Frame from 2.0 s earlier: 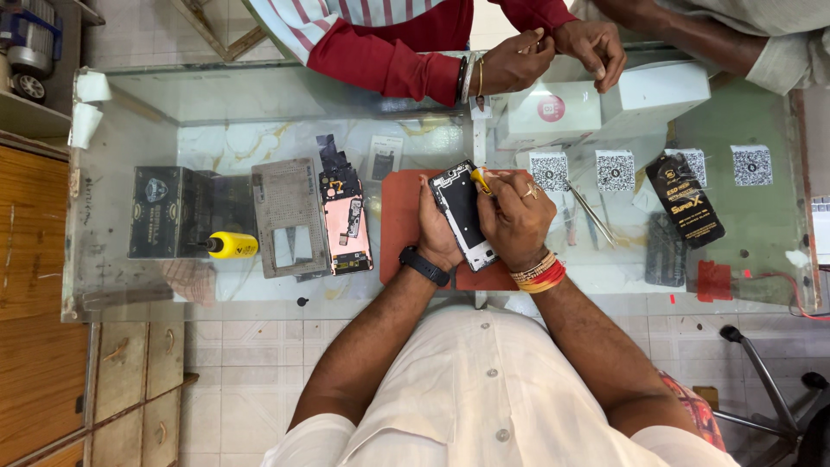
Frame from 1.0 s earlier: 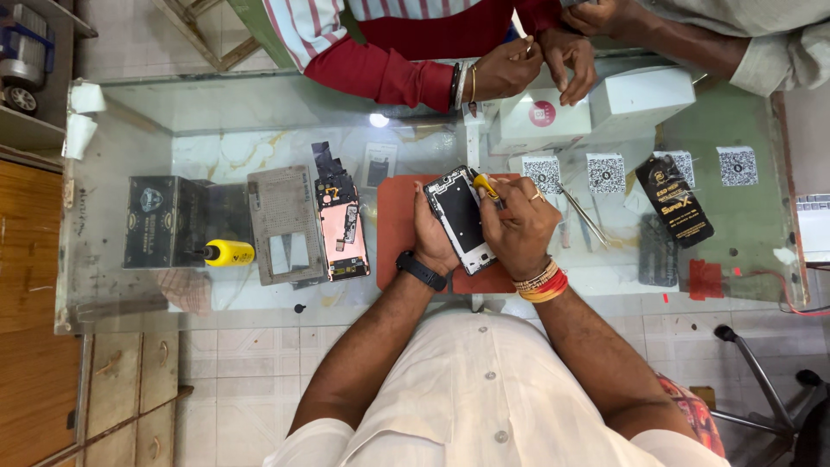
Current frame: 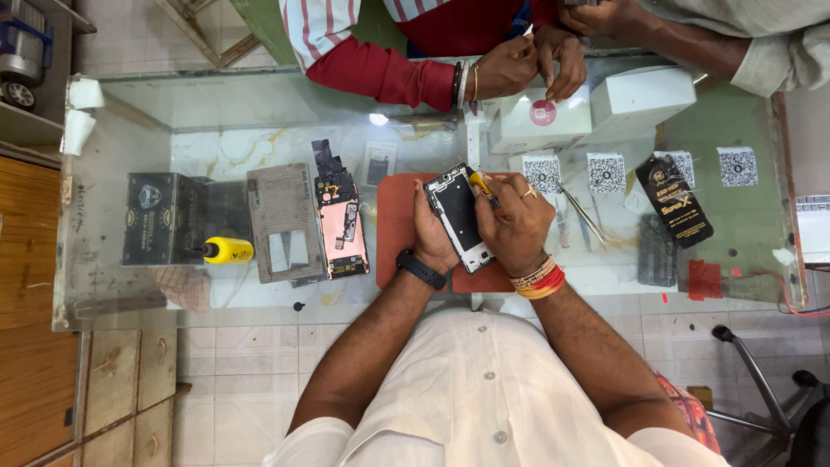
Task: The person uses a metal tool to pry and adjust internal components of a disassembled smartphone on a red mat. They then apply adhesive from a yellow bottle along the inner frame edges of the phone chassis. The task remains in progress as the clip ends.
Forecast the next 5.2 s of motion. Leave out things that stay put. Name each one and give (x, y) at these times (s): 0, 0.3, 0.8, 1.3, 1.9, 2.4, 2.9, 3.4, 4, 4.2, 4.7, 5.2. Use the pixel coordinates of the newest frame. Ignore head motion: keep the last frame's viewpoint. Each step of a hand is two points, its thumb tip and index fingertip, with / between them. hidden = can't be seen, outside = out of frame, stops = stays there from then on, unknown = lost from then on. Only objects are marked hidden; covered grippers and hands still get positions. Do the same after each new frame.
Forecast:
small yellow glue tube with black nozzle: (481, 185) (481, 188) (480, 189) (479, 192) (479, 195) (481, 199) (483, 202) (484, 208) (488, 215) (487, 217) (488, 221) (489, 225)
right hand: (480, 190)/(484, 179) (482, 194)/(484, 179) (483, 197)/(487, 184) (481, 199)/(485, 186) (482, 204)/(484, 192) (484, 209)/(489, 194) (486, 214)/(490, 199) (487, 216)/(491, 204) (488, 220)/(492, 210) (489, 221)/(493, 211) (489, 226)/(493, 219) (492, 229)/(494, 221)

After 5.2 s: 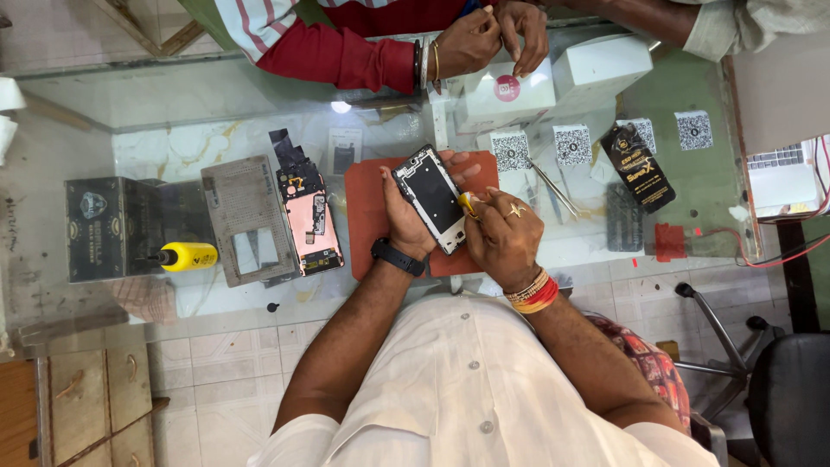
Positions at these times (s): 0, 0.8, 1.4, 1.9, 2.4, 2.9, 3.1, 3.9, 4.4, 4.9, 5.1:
black and silver phone chassis: (432, 200) (433, 201) (433, 201) (434, 202) (434, 202) (435, 203) (434, 203) (436, 203) (439, 210) (447, 218) (446, 219)
small yellow glue tube with black nozzle: (467, 204) (470, 211) (474, 216) (478, 224) (482, 232) (484, 237) (484, 238) (489, 242) stops
left hand: (377, 167)/(450, 151) (377, 168)/(448, 151) (377, 170)/(447, 155) (379, 172)/(450, 157) (380, 173)/(451, 159) (380, 175)/(449, 162) (382, 176)/(448, 163) (384, 181)/(448, 164) (387, 194)/(450, 170) (404, 224)/(459, 179) (403, 224)/(460, 179)
right hand: (470, 208)/(471, 199) (474, 219)/(474, 207) (479, 225)/(479, 213) (481, 230)/(482, 219) (483, 232)/(485, 227) (485, 237)/(488, 231) (486, 238)/(487, 231) (490, 244)/(492, 237) (494, 247)/(497, 237) (493, 250)/(499, 244) (492, 250)/(496, 246)

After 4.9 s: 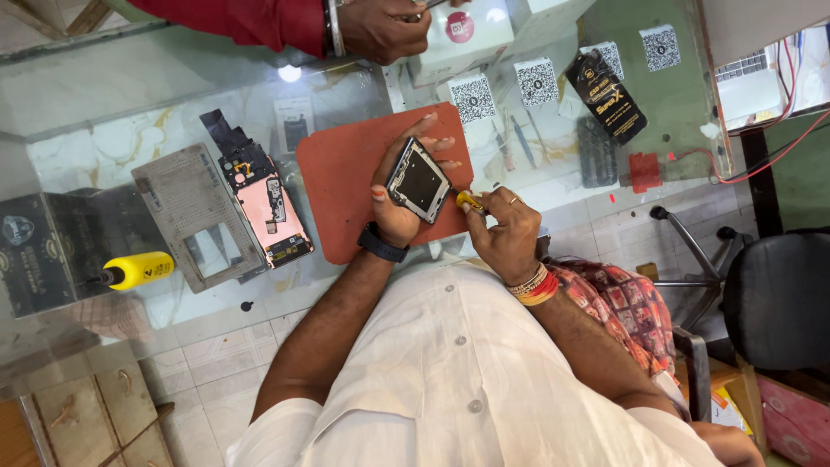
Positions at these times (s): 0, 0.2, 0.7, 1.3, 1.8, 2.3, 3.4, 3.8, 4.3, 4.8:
small yellow glue tube with black nozzle: (469, 201) (468, 202) (469, 208) (470, 205) (468, 211) (467, 214) (466, 217) (463, 222) stops
right hand: (470, 205)/(475, 198) (469, 205)/(473, 200) (469, 210)/(474, 205) (470, 207)/(476, 203) (468, 213)/(477, 211) (466, 215)/(475, 213) (466, 220)/(471, 213) (465, 225)/(466, 215) (464, 225)/(465, 218) (461, 227)/(465, 222)

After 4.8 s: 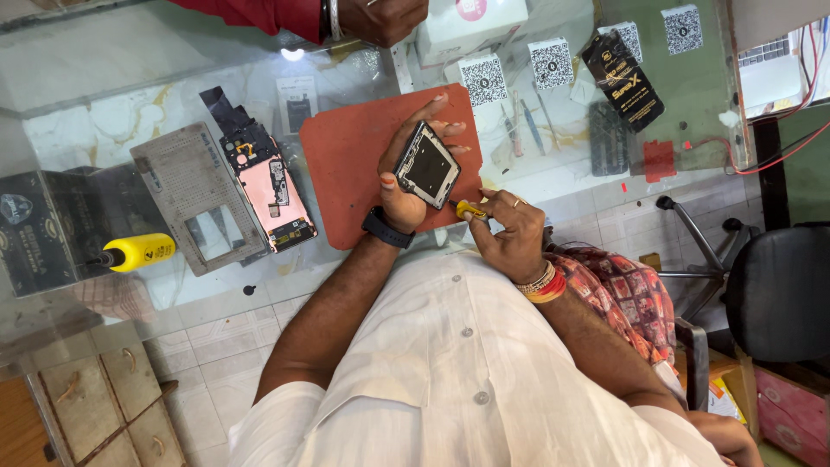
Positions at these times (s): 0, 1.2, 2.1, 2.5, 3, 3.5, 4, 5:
small yellow glue tube with black nozzle: (469, 211) (466, 216) (468, 213) (468, 212) (471, 208) (475, 199) (480, 187) (478, 181)
right hand: (470, 211)/(474, 206) (467, 218)/(469, 211) (469, 214)/(470, 207) (469, 215)/(471, 207) (471, 209)/(473, 202) (477, 200)/(481, 199) (479, 187)/(485, 182) (479, 182)/(485, 178)

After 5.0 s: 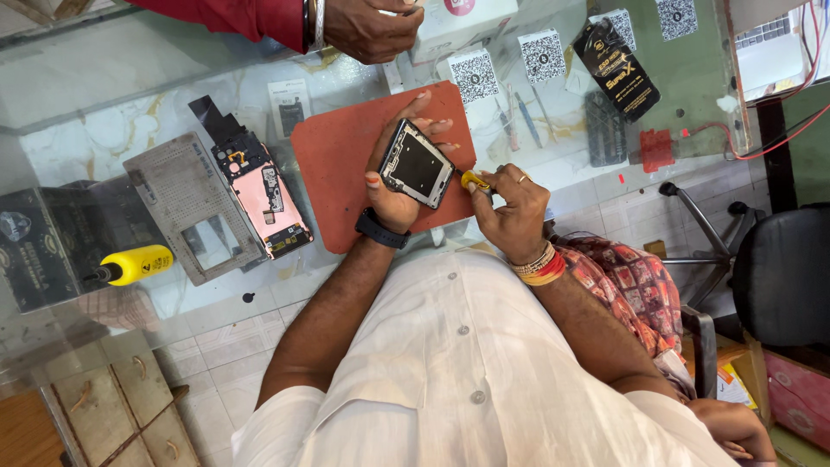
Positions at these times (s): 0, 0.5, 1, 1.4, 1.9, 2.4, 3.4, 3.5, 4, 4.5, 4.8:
small yellow glue tube with black nozzle: (475, 183) (473, 186) (469, 193) (468, 197) (467, 202) (464, 214) (468, 214) (477, 213) (516, 158) (461, 141) (456, 132)
left hand: (365, 177)/(423, 119) (366, 179)/(423, 120) (367, 178)/(424, 120) (365, 179)/(424, 119) (367, 179)/(424, 118) (368, 180)/(427, 121) (365, 178)/(424, 120) (357, 170)/(420, 117) (330, 127)/(405, 101) (338, 113)/(424, 106) (348, 110)/(437, 106)
right hand: (476, 184)/(482, 179) (474, 187)/(480, 183) (471, 195)/(477, 189) (469, 197)/(476, 194) (469, 202)/(473, 199) (464, 215)/(467, 210) (468, 214)/(470, 209) (478, 212)/(477, 207) (508, 163)/(515, 153) (461, 147)/(467, 132) (458, 136)/(462, 122)

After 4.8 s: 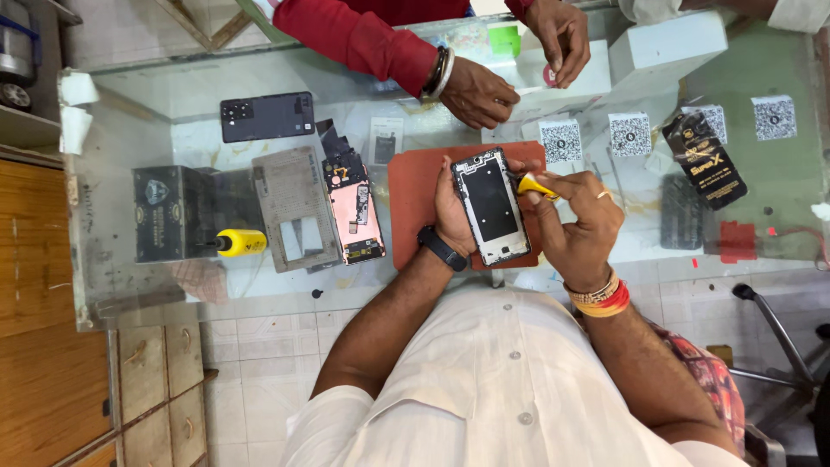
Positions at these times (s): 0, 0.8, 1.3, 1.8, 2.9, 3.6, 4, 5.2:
black and silver phone chassis: (490, 206) (492, 204) (494, 204) (494, 205) (482, 199) (468, 206) (461, 213) (479, 202)
small yellow glue tube with black nozzle: (536, 187) (525, 167) (523, 167) (521, 166) (581, 199) (576, 208) (569, 212) (514, 184)
left hand: (440, 153)/(519, 162) (443, 156)/(515, 156) (445, 160)/(507, 159) (446, 157)/(513, 155) (430, 156)/(491, 149) (411, 155)/(473, 156) (416, 154)/(465, 163) (429, 160)/(495, 145)
right hand: (536, 191)/(543, 179) (526, 172)/(531, 160) (527, 173)/(532, 159) (527, 173)/(530, 162) (578, 201)/(583, 200) (572, 208)/(574, 204) (565, 213)/(569, 209) (514, 189)/(521, 178)

